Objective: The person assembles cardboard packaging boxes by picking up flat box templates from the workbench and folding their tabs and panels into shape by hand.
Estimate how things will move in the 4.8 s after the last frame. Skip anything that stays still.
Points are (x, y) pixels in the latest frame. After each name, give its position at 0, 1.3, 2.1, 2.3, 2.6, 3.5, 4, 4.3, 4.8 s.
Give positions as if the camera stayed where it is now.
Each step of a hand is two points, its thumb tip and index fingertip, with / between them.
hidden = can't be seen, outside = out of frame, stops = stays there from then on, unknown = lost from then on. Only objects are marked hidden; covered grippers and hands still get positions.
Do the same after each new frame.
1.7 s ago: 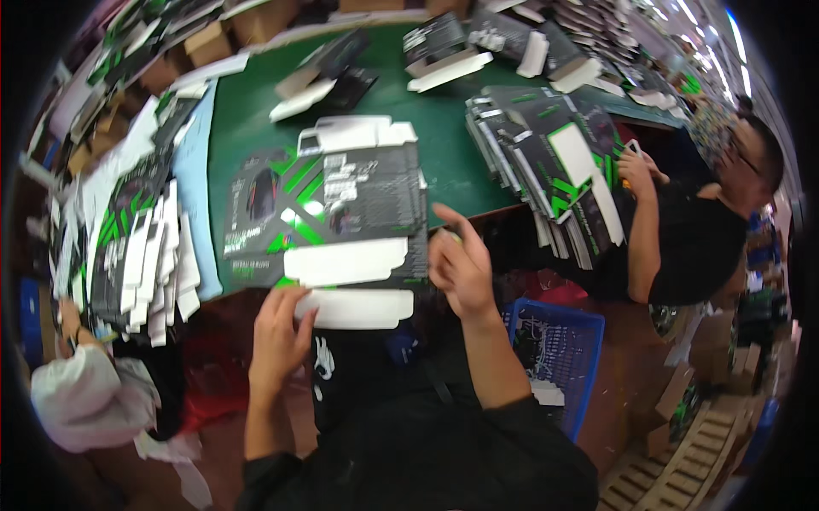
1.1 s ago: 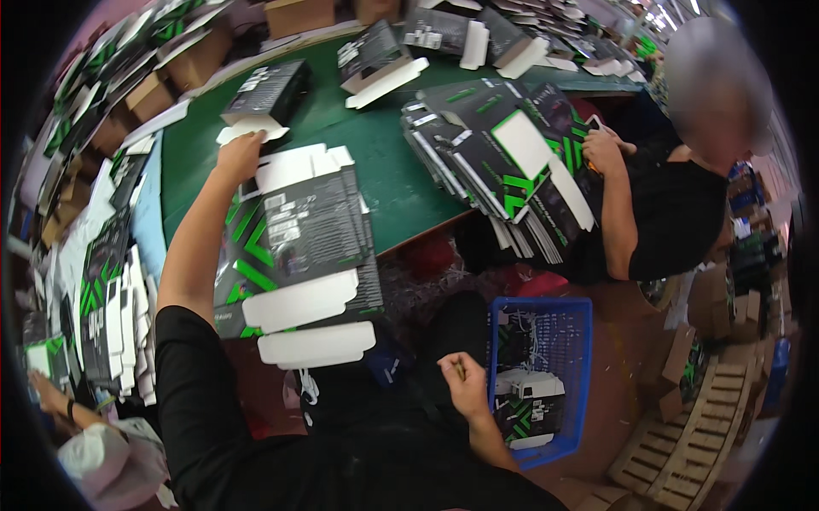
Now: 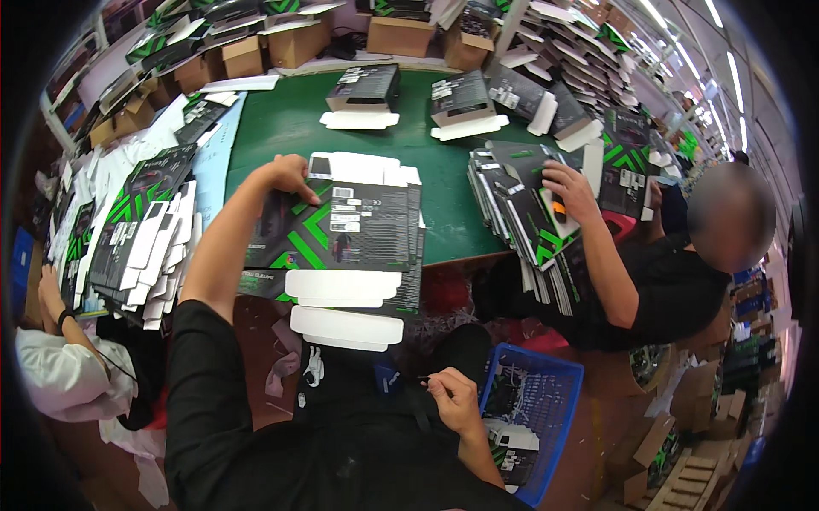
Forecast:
black and green mouse box: (335, 230) (408, 366) (334, 331) (334, 340) (325, 330) (310, 325) (291, 314) (185, 263) (366, 369)
small yellow-handled knife: (433, 385) (496, 434) (505, 313) (500, 331) (457, 366) (478, 329) (421, 361) (439, 357) (465, 351)
left hand: (313, 207)/(299, 180) (409, 337)/(386, 313) (387, 376)/(383, 384) (387, 387)/(380, 393) (403, 388)/(392, 392) (388, 390)/(378, 394) (368, 377)/(360, 379) (286, 313)/(281, 317) (423, 351)/(398, 347)
right hand: (430, 381)/(429, 379) (486, 420)/(524, 422) (485, 296)/(508, 299) (469, 321)/(499, 321) (442, 352)/(475, 366) (465, 315)/(479, 323) (422, 354)/(433, 357) (416, 374)/(435, 344) (463, 362)/(468, 349)

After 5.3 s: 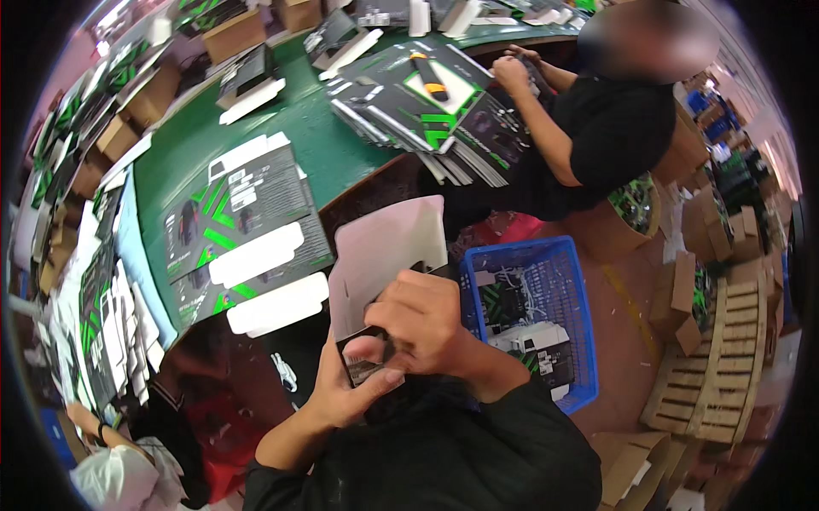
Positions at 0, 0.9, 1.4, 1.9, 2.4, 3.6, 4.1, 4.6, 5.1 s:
black and green mouse box: (390, 307) (354, 338) (359, 358) (349, 374) (354, 374) (352, 381) (353, 382) (351, 379) (256, 308)
small yellow-handled knife: hidden hidden (418, 321) (406, 340) (407, 316) (400, 341) (399, 350) (399, 349) (439, 314)
left hand: (395, 372)/(367, 317) (308, 355)/(312, 330) (339, 363)/(321, 330) (317, 374)/(315, 360) (312, 366)/(313, 346) (311, 398)/(331, 378) (334, 397)/(327, 383) (331, 392)/(315, 373) (227, 339)/(220, 320)
right hand: (366, 333)/(377, 313) (386, 328)/(371, 319) (391, 336)/(402, 312) (381, 350)/(389, 334) (384, 329)/(374, 322) (380, 346)/(369, 342) (380, 374)/(368, 353) (369, 357)/(370, 348) (430, 299)/(420, 300)

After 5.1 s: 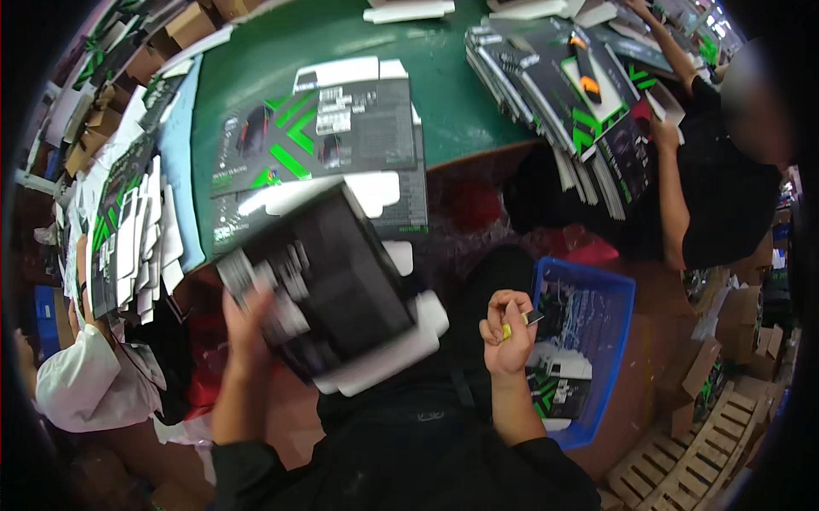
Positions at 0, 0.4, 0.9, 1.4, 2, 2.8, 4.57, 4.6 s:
black and green mouse box: (330, 284) outside stops
black and green mouse box: (317, 134) (317, 134) (329, 137) (337, 150) (363, 346) (304, 297) (330, 327) (330, 327)
small yellow-handled knife: (514, 326) (485, 335) (467, 341) hidden hidden (526, 267) (496, 252) (493, 253)
left hand: (263, 284)/(258, 253) (262, 86)/(241, 70) (311, 126)/(283, 91) (303, 131)/(273, 70) (396, 352)/(405, 300) (413, 294)/(423, 315) (420, 338)/(402, 353) (420, 340)/(402, 354)
right hand: (511, 306)/(500, 303) (486, 309)/(466, 312) (466, 324)/(452, 330) (483, 338)/(486, 330) (440, 314)/(465, 307) (494, 241)/(519, 248) (466, 229)/(499, 236) (459, 235)/(495, 240)

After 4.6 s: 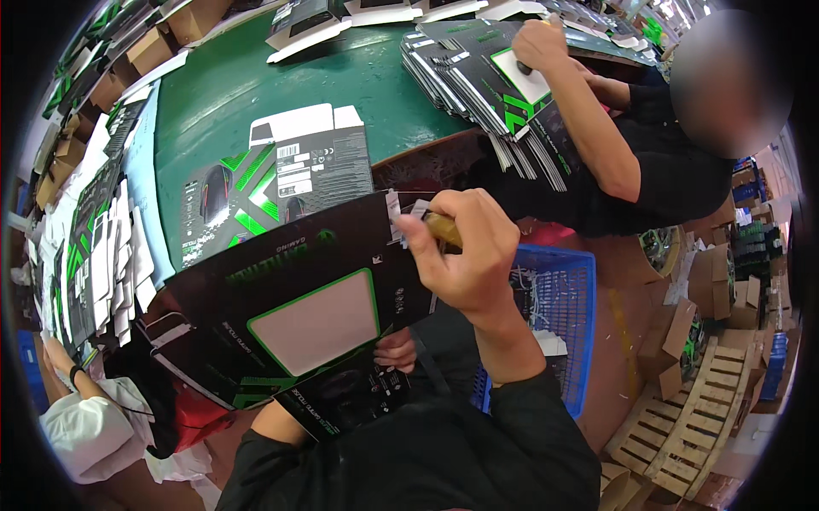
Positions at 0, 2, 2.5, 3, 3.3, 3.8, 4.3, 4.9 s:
black and green mouse box: (301, 317) (346, 323) (352, 312) (374, 303) (364, 325) (342, 327) (362, 336) (341, 341)
small yellow-handled knife: (439, 226) (458, 252) (422, 285) (494, 342) (459, 325) (429, 310) (430, 311) (412, 313)
left hand: (387, 327)/(373, 344) (271, 263)/(285, 283) (350, 277)/(325, 258) (369, 370)/(362, 314) (343, 368)/(339, 309) (320, 360)/(320, 307) (342, 340)/(338, 334) (327, 348)/(315, 329)
right hand: (407, 214)/(439, 214) (423, 262)/(456, 234) (387, 315)/(420, 282) (431, 320)/(469, 287) (456, 350)/(401, 309) (394, 327)/(407, 293) (407, 317)/(417, 312) (378, 328)/(383, 307)

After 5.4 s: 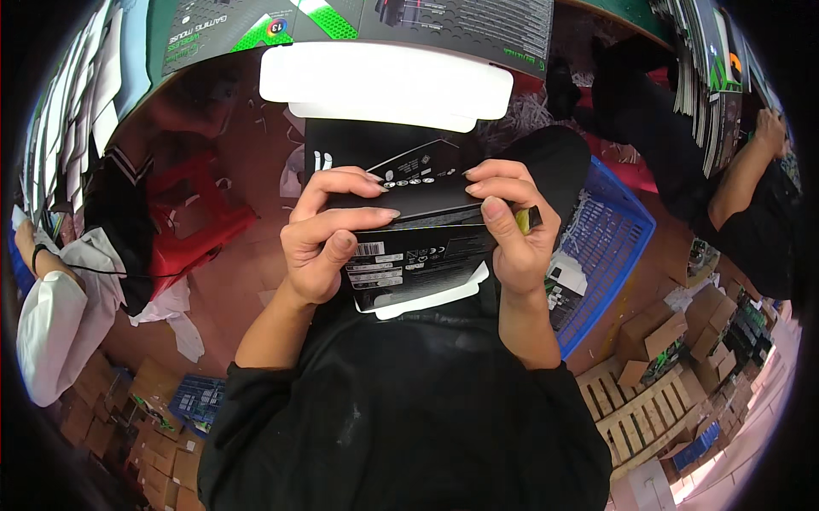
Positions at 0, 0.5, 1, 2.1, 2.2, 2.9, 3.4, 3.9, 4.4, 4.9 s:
black and green mouse box: (416, 240) (433, 240) (451, 254) hidden hidden hidden hidden hidden hidden hidden
black and green mouse box: (358, 23) (358, 23) (358, 23) (358, 23) outside outside (458, 54) (419, 182) (240, 65) (334, 175)
small yellow-handled knife: (526, 220) (515, 245) (509, 232) (535, 229) (529, 228) hidden hidden hidden hidden (703, 116)
left hand: (358, 239)/(385, 214) (388, 250)/(378, 225) (381, 229)/(374, 214) unknown
right hand: (484, 200)/(476, 192) (469, 260)/(466, 211) (450, 219)/(465, 204) (540, 205)/(525, 204) (530, 201)/(519, 203) (573, 194)/(543, 202) (629, 187)/(657, 185) (587, 196)/(632, 208) (748, 254)/(742, 246) (677, 44)/(713, 83)

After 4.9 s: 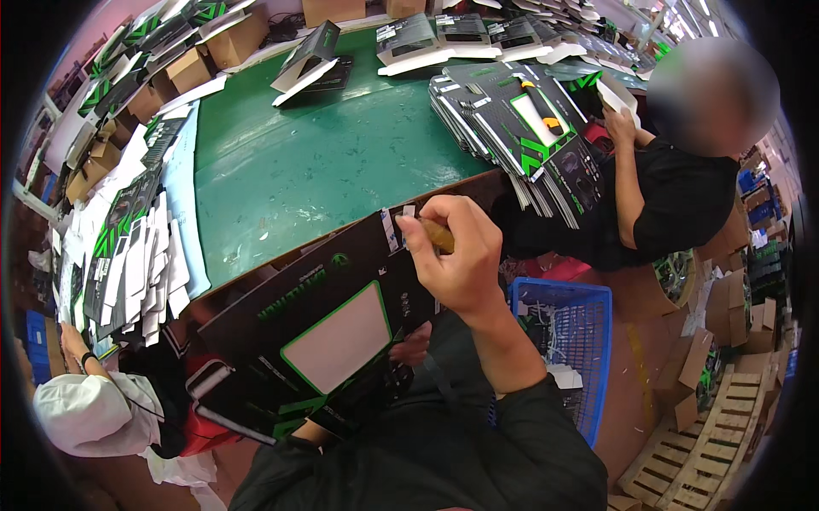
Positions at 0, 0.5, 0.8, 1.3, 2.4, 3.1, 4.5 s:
black and green mouse box: (320, 335) (318, 323) (325, 330) (317, 331) (321, 340) (306, 335) (380, 345)
small yellow-handled knife: (435, 234) (413, 296) (447, 241) (445, 254) (450, 272) (454, 275) (414, 324)
left hand: (348, 273)/(355, 287) (454, 311)/(453, 323) (414, 344)/(405, 347) (412, 351)/(410, 354) (411, 355)/(404, 357) (399, 358)/(395, 363) (372, 306)/(346, 303)
right hand: (405, 218)/(431, 216) (399, 294)/(432, 291) (427, 227)/(447, 229) (411, 261)/(448, 252) (416, 264)/(451, 263) (422, 261)/(449, 264) (395, 343)/(414, 316)

